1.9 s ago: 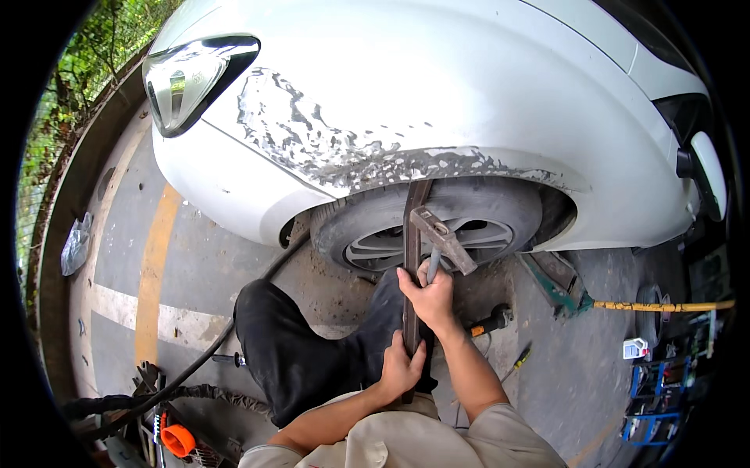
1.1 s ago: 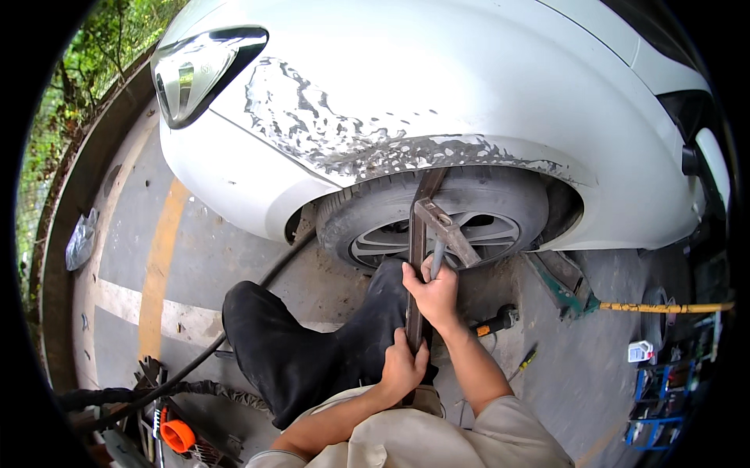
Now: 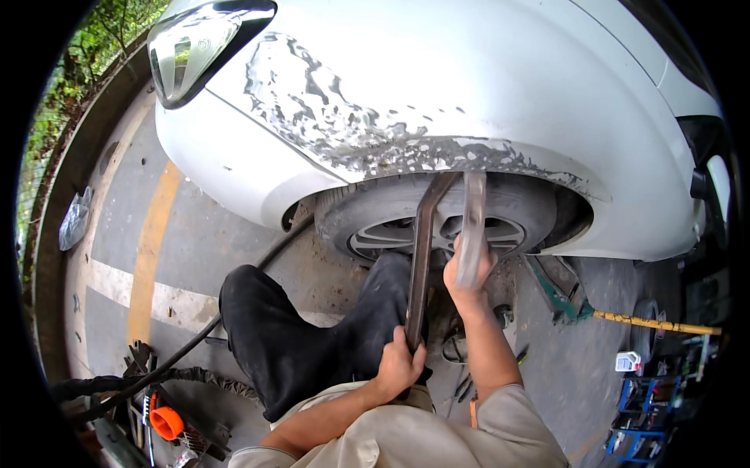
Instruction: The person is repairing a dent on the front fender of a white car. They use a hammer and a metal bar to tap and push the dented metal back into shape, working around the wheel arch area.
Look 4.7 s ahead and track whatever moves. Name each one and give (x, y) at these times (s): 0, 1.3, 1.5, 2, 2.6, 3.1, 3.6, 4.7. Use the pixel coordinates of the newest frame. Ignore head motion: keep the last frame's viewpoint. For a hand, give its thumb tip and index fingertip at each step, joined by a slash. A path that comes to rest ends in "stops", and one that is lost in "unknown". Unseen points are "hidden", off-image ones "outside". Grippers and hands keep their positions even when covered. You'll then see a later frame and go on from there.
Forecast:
steel hammer with grey handle: (472, 234) (447, 229) (458, 227) (481, 254) (503, 252) (484, 238) (473, 237) (490, 243)
right hand: (457, 240)/(459, 234) (428, 249)/(424, 251) (442, 249)/(431, 255) (451, 255)/(447, 254) (468, 265)/(460, 265) (453, 249)/(451, 251) (445, 244)/(445, 243) (455, 248)/(450, 259)

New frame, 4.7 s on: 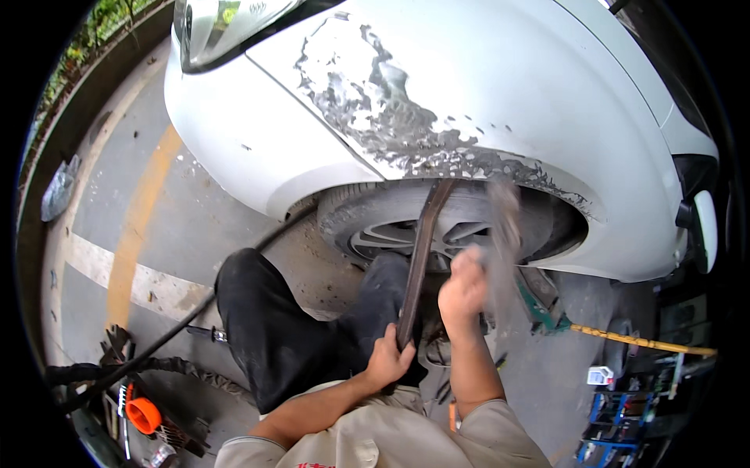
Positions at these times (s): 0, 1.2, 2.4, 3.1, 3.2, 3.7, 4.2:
steel hammer with grey handle: (499, 248) (504, 228) (488, 229) (474, 246) (439, 226) (485, 219) (495, 238)
long bent metal pry bar: (417, 269) (420, 270) (416, 268) (406, 268) (398, 292) (395, 263) (399, 261)
left hand: (412, 342)/(401, 335) (413, 342)/(403, 335) (411, 341)/(402, 335) (406, 340)/(395, 336) (404, 339)/(393, 336) (400, 340)/(388, 339) (397, 341)/(385, 340)
right hand: (468, 250)/(459, 261) (477, 243)/(467, 256) (466, 248)/(454, 270) (445, 253)/(446, 265) (438, 249)/(443, 260) (468, 242)/(465, 255) (480, 259)/(459, 272)

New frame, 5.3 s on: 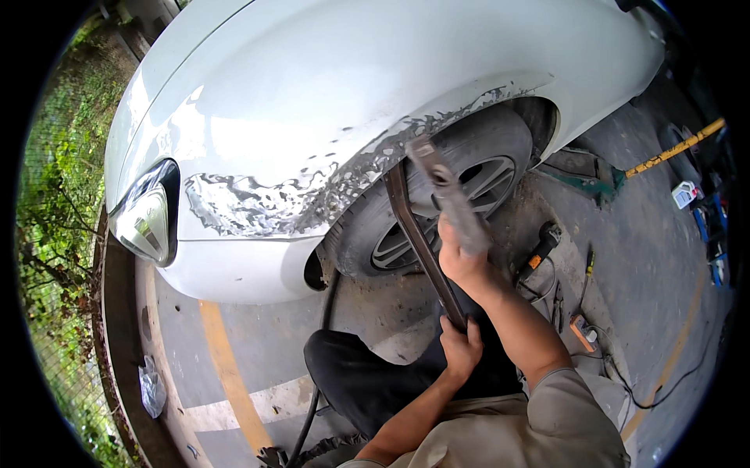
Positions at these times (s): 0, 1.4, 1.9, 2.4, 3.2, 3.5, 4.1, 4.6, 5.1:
steel hammer with grey handle: (448, 197) (465, 179) (472, 170) (478, 162) (476, 151) (516, 129) (565, 121) (566, 129) (565, 128)
long bent metal pry bar: (424, 255) (396, 257) (402, 256) (405, 255) (396, 253) (390, 259) (441, 233) (479, 226) (474, 219)
left hand: (472, 316)/(459, 318) (450, 327)/(441, 326) (458, 321)/(448, 328) (455, 323)/(446, 324) (453, 324)/(442, 324) (446, 329)/(433, 325) (469, 327)/(457, 332) (519, 312)/(506, 320) (520, 292)/(506, 300)
right hand: (444, 215)/(445, 220) (458, 191)/(459, 202) (465, 192)/(465, 207) (474, 190)/(475, 202) (480, 174)/(478, 186) (504, 156)/(489, 172) (561, 147)/(543, 177) (566, 156)/(550, 188) (565, 156)/(549, 187)

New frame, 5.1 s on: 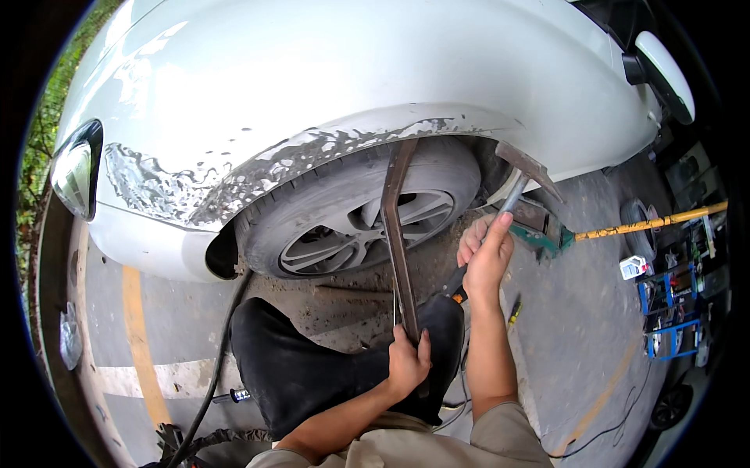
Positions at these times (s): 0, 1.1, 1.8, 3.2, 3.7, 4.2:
steel hammer with grey handle: (520, 183) (497, 211) (482, 211) (517, 193) (475, 187) (434, 186)
long bent metal pry bar: (397, 248) (382, 243) (380, 240) (389, 254) (408, 245) (419, 253)
left hand: (427, 334)/(411, 337) (408, 345)/(394, 347) (405, 344)/(392, 344) (418, 331)/(405, 333) (429, 334)/(413, 334) (435, 332)/(418, 328)
right hand: (510, 212)/(483, 239) (482, 231)/(461, 251) (471, 237)/(447, 259) (505, 207)/(472, 217) (467, 210)/(448, 221) (421, 208)/(426, 212)

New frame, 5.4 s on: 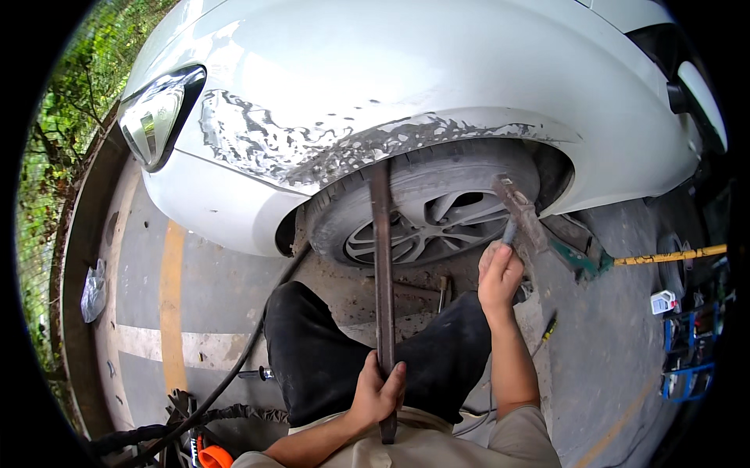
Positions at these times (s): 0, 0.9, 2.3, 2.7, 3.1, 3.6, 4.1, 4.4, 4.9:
steel hammer with grey handle: (517, 220) (472, 216) (448, 267) (412, 254) (375, 238) (459, 215) (431, 203) (470, 222) (490, 254)
long bent metal pry bar: (384, 292) (374, 272) (376, 270) (374, 267) (360, 319) (379, 256) (396, 259) stops
left hand: (405, 364)/(393, 364) (388, 340)/(378, 341) (391, 342)/(379, 342) (391, 339)/(378, 342) (379, 339)/(372, 336) (400, 336)/(388, 338) (412, 336)/(398, 336) stops
right hand: (503, 243)/(490, 262) (457, 239)/(450, 249) (419, 236)/(434, 240) (401, 240)/(418, 242) (384, 245)/(406, 249) (436, 234)/(435, 225) (431, 220)/(435, 227) (443, 234)/(439, 230) (450, 246)/(445, 241)

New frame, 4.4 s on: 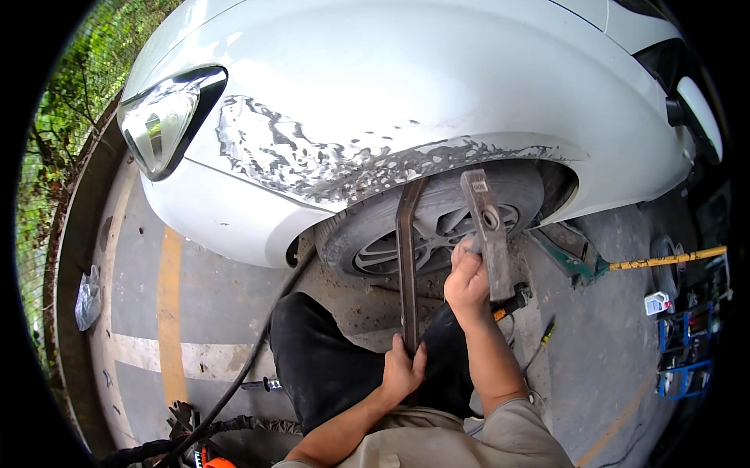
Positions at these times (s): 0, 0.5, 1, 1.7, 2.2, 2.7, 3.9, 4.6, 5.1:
steel hammer with grey handle: (485, 236) (504, 267) (469, 223) (452, 242) (473, 225) (485, 216) (454, 334) (403, 360) (451, 305)
long bent metal pry bar: (407, 271) (409, 274) (407, 272) (384, 263) (379, 256) (401, 262) (370, 317) hidden hidden
left hand: (423, 345)/(409, 343) (424, 348)/(408, 347) (424, 346)/(409, 344) (409, 344)/(397, 344) (407, 345)/(392, 349) (421, 346)/(405, 349) (510, 183)/(558, 166) (347, 223)/(387, 198) (300, 264)/(319, 239)
right hand: (459, 248)/(455, 244) (465, 260)/(460, 255) (454, 248)/(452, 244) (451, 257)/(447, 260) (470, 236)/(464, 247) (475, 227)/(471, 232) (472, 306)/(469, 316) (415, 340)/(413, 341) (418, 309)/(408, 309)

